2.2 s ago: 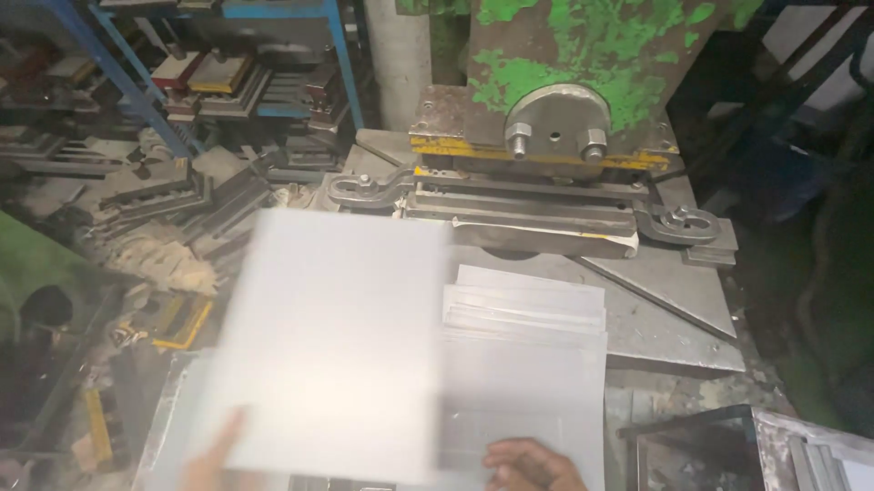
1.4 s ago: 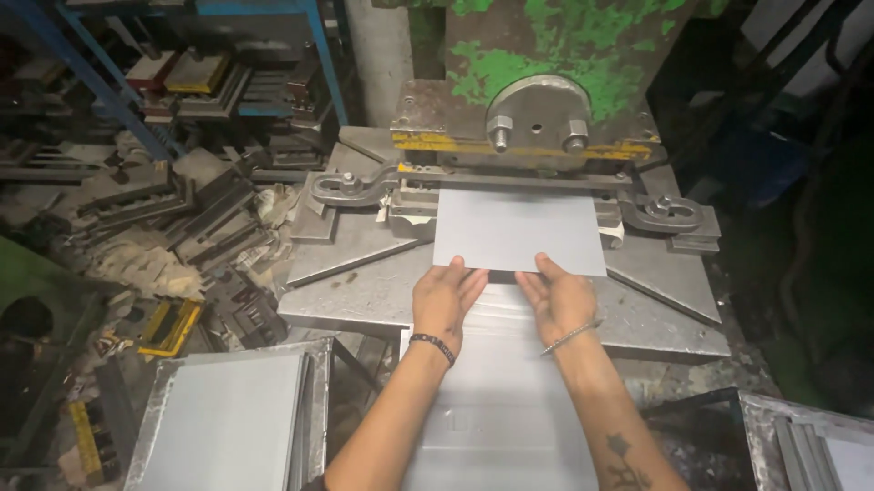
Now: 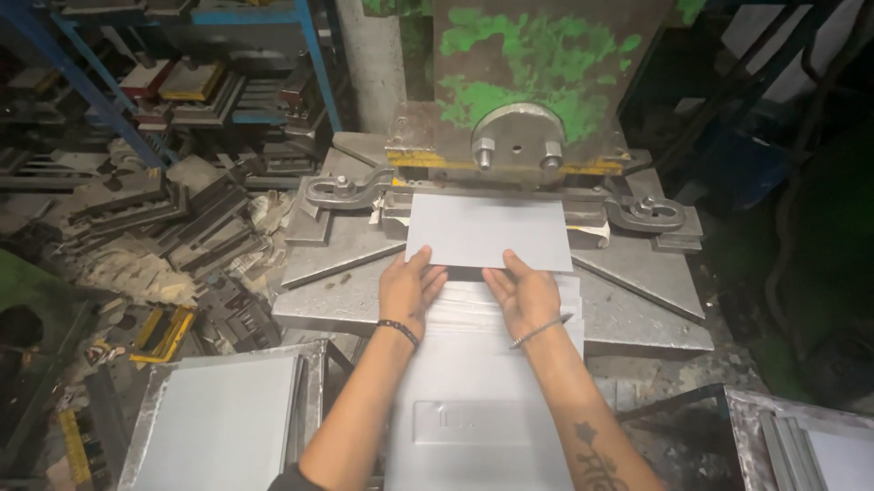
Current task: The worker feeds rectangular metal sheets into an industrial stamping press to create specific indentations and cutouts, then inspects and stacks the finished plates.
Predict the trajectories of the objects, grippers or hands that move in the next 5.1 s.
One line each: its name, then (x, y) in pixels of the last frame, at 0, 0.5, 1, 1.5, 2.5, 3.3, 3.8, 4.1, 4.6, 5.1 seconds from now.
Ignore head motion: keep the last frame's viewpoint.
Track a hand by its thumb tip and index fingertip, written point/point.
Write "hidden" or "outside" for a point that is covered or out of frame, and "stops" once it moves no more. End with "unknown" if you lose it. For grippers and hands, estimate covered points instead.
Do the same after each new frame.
grey metal sheet: (489, 214) (496, 314) (491, 331) (489, 334) (484, 334) (489, 335) (493, 342) (811, 449) stops
stack of embossed metal plates: (481, 398) (481, 398) (481, 398) (481, 398) (481, 398) (481, 398) (481, 398) (481, 398) (487, 415) (486, 398)
left hand: (426, 251)/(429, 247) (421, 419)/(422, 383) (414, 442)/(419, 409) (414, 447)/(418, 415) (414, 440)/(418, 404) (416, 443)/(420, 406) (410, 459)/(418, 418) (323, 422)/(329, 417) (401, 333)/(407, 340) (430, 332)/(429, 331)
right hand: (510, 258)/(509, 256) (518, 417)/(513, 406) (515, 441)/(508, 433) (517, 446)/(516, 426) (515, 434)/(525, 415) (519, 437)/(528, 418) (526, 472)/(539, 450) unknown

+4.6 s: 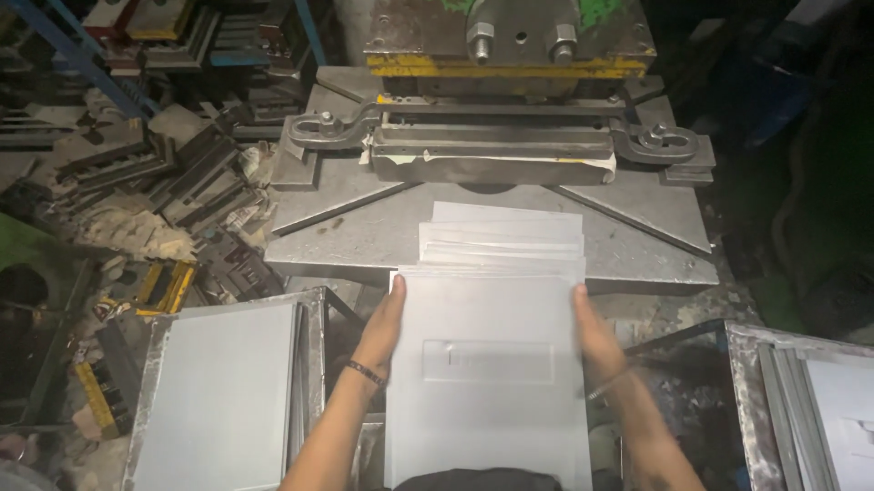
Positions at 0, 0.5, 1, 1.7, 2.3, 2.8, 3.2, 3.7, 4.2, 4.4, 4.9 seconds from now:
stack of embossed metal plates: (489, 352) (487, 338) (488, 321) stops
small piece of tape: hidden hidden hidden (510, 144) (509, 166) (512, 174) (506, 182) (510, 192) (510, 199) (514, 194) (516, 165)
left hand: (399, 276)/(407, 283) (429, 273)/(429, 273) (432, 276)/(423, 279) (468, 182)/(462, 170) (508, 182)/(498, 166) (503, 183)/(504, 170) (498, 187)/(498, 176) (502, 189)/(502, 180) (503, 192)/(504, 190) (509, 189)/(509, 187) (511, 159)/(515, 159)
right hand: (581, 290)/(567, 288) (562, 285)/(570, 273) (543, 137)/(547, 120) (520, 148)/(523, 142) (519, 179)/(533, 158) (518, 182)/(539, 156) (513, 190)/(527, 167) (518, 197)/(516, 187) (518, 201)/(517, 198) (521, 195)/(519, 196) (525, 167)/(525, 163)

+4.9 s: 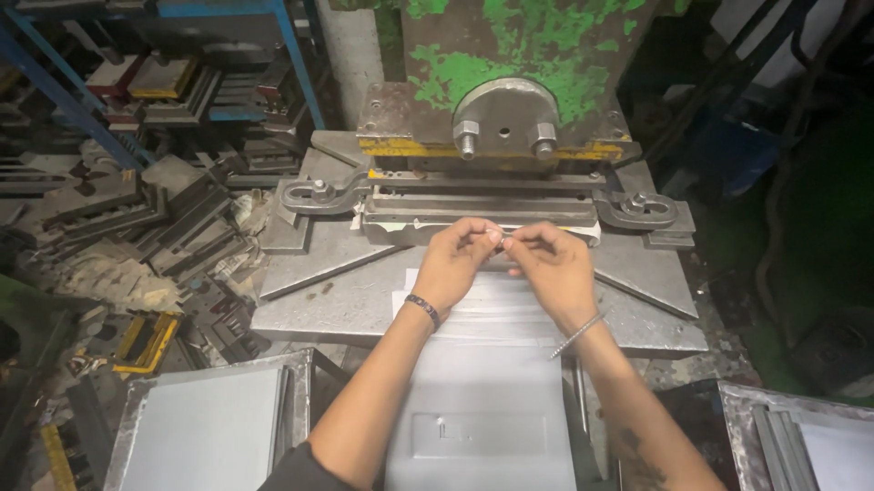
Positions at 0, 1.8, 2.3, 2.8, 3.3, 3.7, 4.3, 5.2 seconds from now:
grey metal sheet: (203, 441) (203, 441) (265, 371) (312, 318) (484, 253) (479, 210) (473, 211) (474, 313)
right hand: (509, 242)/(508, 238) (521, 196)/(519, 181) (537, 336)/(538, 324) (438, 469)/(431, 442) (533, 319)/(524, 319) (515, 252)/(519, 246) (509, 248)/(510, 245) (519, 418)/(515, 420)

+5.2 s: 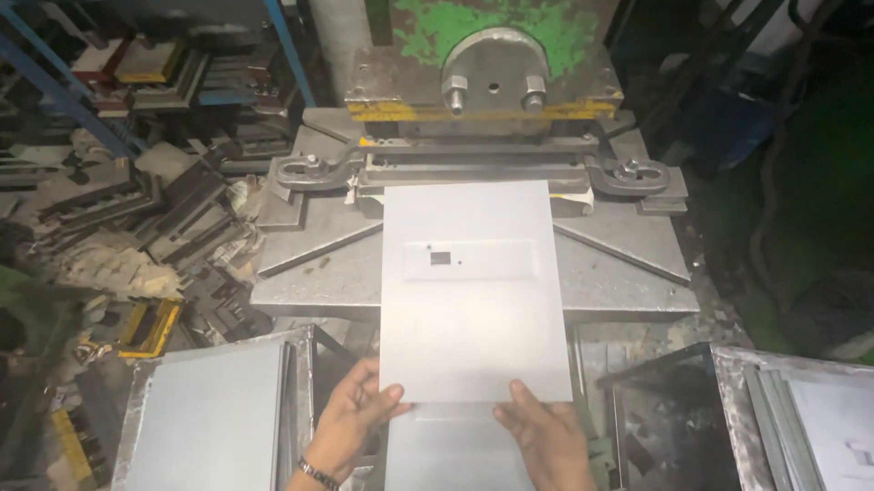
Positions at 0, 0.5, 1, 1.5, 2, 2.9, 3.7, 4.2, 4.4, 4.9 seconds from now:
grey metal sheet: (472, 288) (472, 303) (475, 310) (471, 324) (488, 320) (492, 322) (491, 324) (483, 330) (824, 417) (824, 417)
left hand: (399, 387)/(400, 371) (394, 414)/(395, 401) (399, 424)/(396, 412) (454, 356)/(442, 312) (492, 355)/(493, 315) (472, 318)/(468, 279) (506, 315)/(505, 276) (527, 313)/(527, 278) (501, 316)/(492, 280) (480, 331)/(468, 297)
right hand: (518, 387)/(514, 390) (520, 414)/(516, 405) (526, 419)/(524, 411) (524, 423)/(526, 406) (535, 425)/(539, 406) (540, 428)/(552, 401) (539, 425)/(552, 401) (533, 419)/(538, 394) (535, 403)/(527, 391) (512, 241)/(516, 216)

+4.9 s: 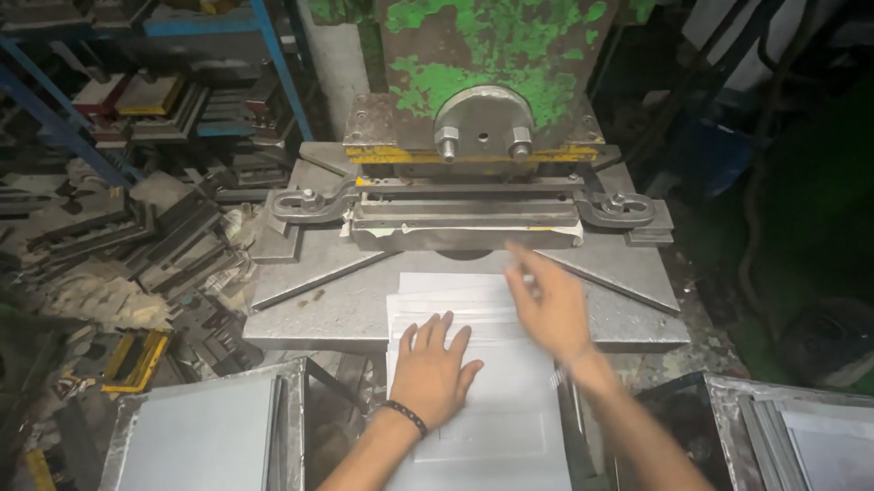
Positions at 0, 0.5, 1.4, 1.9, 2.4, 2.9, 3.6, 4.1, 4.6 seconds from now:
grey metal sheet: (198, 442) (198, 442) (198, 442) (239, 414) (296, 376) (474, 284) (462, 221) (460, 217) (465, 227)
left hand: (478, 365)/(465, 330) (477, 367)/(464, 330) (244, 418)/(230, 413) unknown
right hand: (508, 276)/(512, 250) (498, 214)/(508, 191) (501, 361)/(501, 353) (495, 393)/(487, 391) (448, 489)/(437, 471) (514, 346)/(517, 327) (491, 255)/(494, 251) (488, 253)/(491, 251) (493, 270)/(491, 267)

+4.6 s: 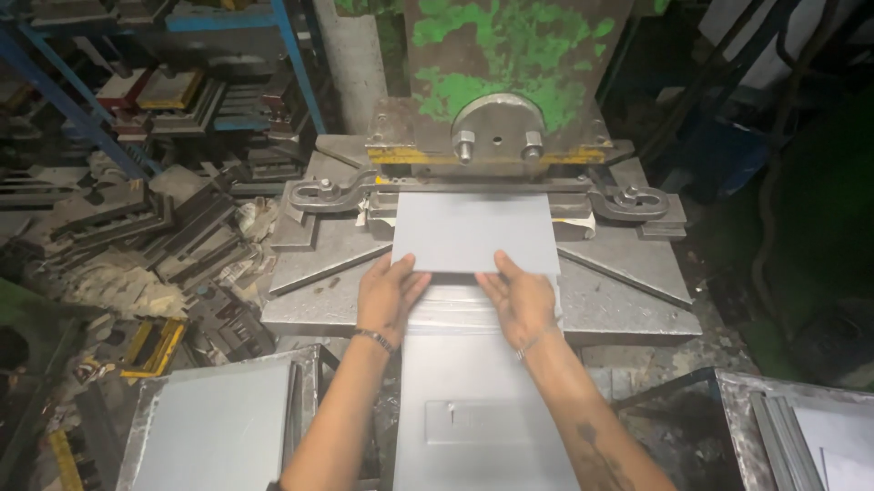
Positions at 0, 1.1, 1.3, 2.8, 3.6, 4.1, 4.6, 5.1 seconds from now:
grey metal sheet: (475, 215) (481, 329) (483, 329) (826, 454) stops
grey metal sheet: (214, 434) (214, 434) (214, 434) (214, 434) (447, 302) (494, 275) (478, 209) (469, 209)
left hand: (407, 261)/(413, 252) (416, 395)/(389, 350) (442, 376)/(427, 327) unknown
right hand: (502, 259)/(500, 257) (521, 431)/(523, 408) (521, 431)/(524, 408) (541, 462)/outside (470, 479)/(465, 487) (540, 356)/(530, 346) (519, 250)/(516, 248) (508, 249)/(506, 248)

